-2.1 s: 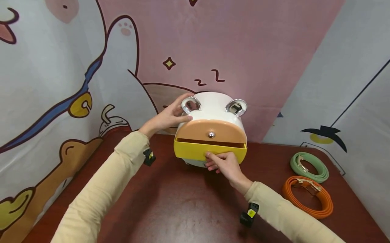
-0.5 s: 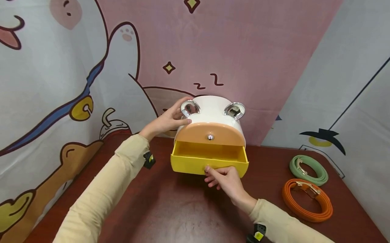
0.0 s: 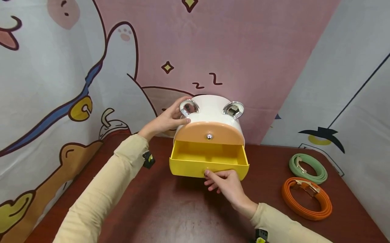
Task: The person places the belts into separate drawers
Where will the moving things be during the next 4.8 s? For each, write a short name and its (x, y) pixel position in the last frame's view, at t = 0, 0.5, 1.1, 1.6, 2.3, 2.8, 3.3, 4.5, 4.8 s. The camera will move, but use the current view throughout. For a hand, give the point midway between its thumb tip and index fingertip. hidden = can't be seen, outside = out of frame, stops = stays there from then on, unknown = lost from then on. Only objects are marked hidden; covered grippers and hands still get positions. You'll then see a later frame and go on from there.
right hand: (209, 174) (209, 179) (209, 185) stops

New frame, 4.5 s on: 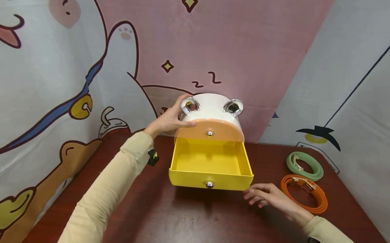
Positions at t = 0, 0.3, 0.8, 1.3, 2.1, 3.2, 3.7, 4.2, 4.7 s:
coiled orange belt: (304, 194) (304, 194) (304, 194) (304, 194) (304, 194) (289, 190) (285, 183) (283, 172) (285, 159)
right hand: (253, 191) (266, 183) (288, 179) (310, 179) (324, 188) (308, 184) (305, 177) (300, 163) (302, 148)

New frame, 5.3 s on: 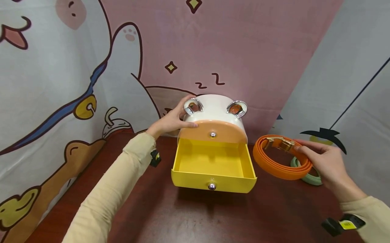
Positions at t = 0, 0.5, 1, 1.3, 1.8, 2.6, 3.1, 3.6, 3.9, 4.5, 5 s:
coiled orange belt: (283, 157) (271, 157) (257, 157) (249, 157) (242, 156) (227, 155) (221, 157) (218, 158) (215, 160) stops
right hand: (301, 144) (286, 142) (270, 142) (265, 142) (257, 143) (244, 145) (240, 146) (237, 146) (232, 147) (228, 147) (225, 158)

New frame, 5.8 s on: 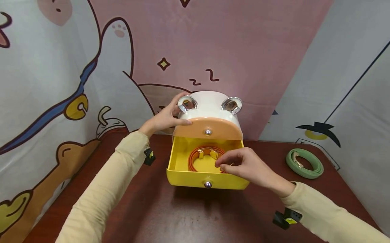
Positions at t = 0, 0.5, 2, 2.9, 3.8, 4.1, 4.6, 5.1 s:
yellow drawer: (209, 163) (209, 163) (209, 163) (209, 163) (208, 158) (208, 157) stops
right hand: (223, 167) (219, 178) (209, 194) (208, 189) (206, 179) (207, 176) (207, 175) (207, 170)

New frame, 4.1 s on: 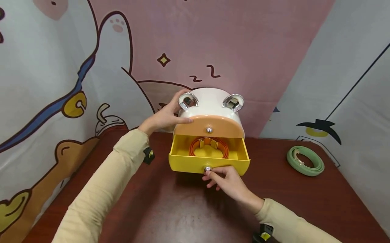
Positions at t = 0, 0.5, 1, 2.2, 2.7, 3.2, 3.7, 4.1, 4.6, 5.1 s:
yellow drawer: (209, 155) (209, 155) (209, 152) (209, 149) (209, 146) stops
right hand: (208, 174) (209, 174) (208, 168) (210, 155) (211, 152) (210, 149) (210, 147) (210, 146) (210, 148) (210, 158)

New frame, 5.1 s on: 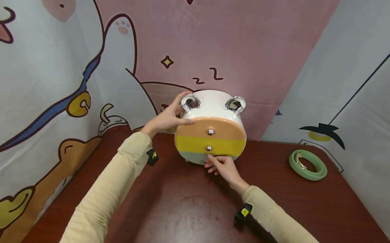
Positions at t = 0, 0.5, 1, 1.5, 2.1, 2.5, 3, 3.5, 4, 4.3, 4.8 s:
pale green drawer: (206, 159) (206, 159) (206, 159) (207, 158) (208, 160) (209, 161) (209, 162) (209, 164) (210, 168) (211, 169) (210, 172)
right hand: (211, 159) (210, 165) (208, 163) (209, 164) (208, 167) (208, 169) (207, 171) (207, 175) (208, 180) (208, 182) (208, 186)

